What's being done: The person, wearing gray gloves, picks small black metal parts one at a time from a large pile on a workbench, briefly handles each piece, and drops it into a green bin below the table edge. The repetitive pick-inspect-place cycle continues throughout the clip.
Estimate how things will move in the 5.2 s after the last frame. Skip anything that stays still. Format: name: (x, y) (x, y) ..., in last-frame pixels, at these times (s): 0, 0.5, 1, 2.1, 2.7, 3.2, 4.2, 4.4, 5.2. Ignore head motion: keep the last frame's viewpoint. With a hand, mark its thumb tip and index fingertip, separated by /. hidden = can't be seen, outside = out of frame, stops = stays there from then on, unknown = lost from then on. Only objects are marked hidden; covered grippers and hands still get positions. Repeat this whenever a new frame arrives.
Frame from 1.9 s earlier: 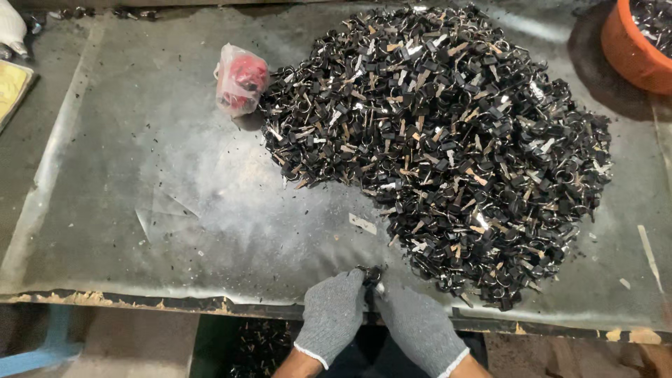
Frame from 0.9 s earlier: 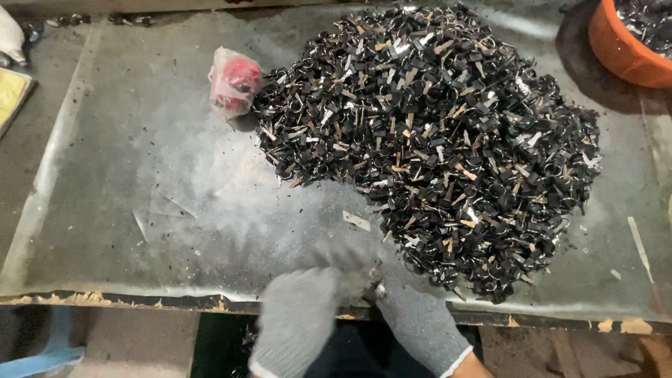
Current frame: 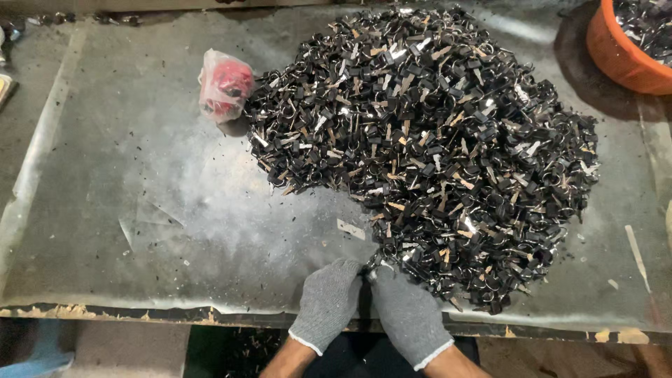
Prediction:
small metal trimming blade: hidden hidden hidden (387, 276) (383, 276) (378, 276) hidden hidden (371, 285)
right hand: (380, 289)/(388, 282) (379, 285)/(385, 279) (390, 291)/(392, 277) (385, 293)/(393, 279) (382, 288)/(385, 277) (382, 287)/(385, 269) (391, 292)/(388, 265) (383, 290)/(385, 277) (385, 298)/(385, 290)

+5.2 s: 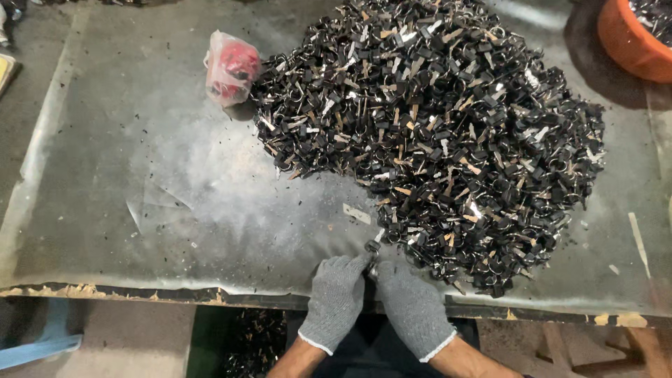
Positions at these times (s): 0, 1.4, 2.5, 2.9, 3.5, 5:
left hand: (358, 277)/(365, 258) (345, 287)/(342, 275) (358, 275)/(361, 262) (358, 272)/(361, 252) (362, 277)/(358, 269) (360, 271)/(362, 255)
right hand: (387, 283)/(388, 276) (385, 297)/(385, 258) (380, 279)/(390, 254) (394, 272)/(396, 245) (391, 284)/(395, 255) (377, 278)/(389, 266)

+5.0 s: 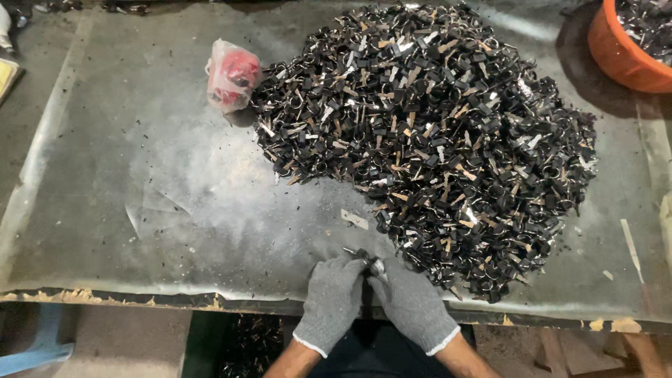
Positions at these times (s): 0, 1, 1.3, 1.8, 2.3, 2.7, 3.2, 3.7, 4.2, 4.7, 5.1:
black-headed keys on a ring: (364, 256) (378, 258) (380, 256) (377, 257) (363, 259) (382, 271) (379, 261) hidden hidden hidden hidden
small metal trimming blade: (378, 267) (389, 271) (387, 271) (383, 271) (385, 276) (387, 280) (380, 273) (387, 272) (394, 270) (376, 270) (377, 270)
left hand: (359, 276)/(360, 261) (361, 280)/(366, 261) (359, 284)/(364, 269) (359, 282)/(363, 269) (359, 285)/(369, 264) (361, 284)/(356, 280) (366, 284)/(360, 287) (376, 247)/(370, 229) (374, 278)/(383, 250) (362, 273)/(365, 264) (361, 273)/(364, 266)
right hand: (376, 284)/(387, 272) (383, 281)/(387, 251) (391, 279)/(395, 261) (381, 286)/(392, 255) (394, 281)/(397, 271) (391, 291)/(396, 281) (388, 284)/(398, 250) (391, 289)/(397, 270) (392, 287)/(405, 280) (381, 278)/(387, 250) (397, 278)/(393, 262)

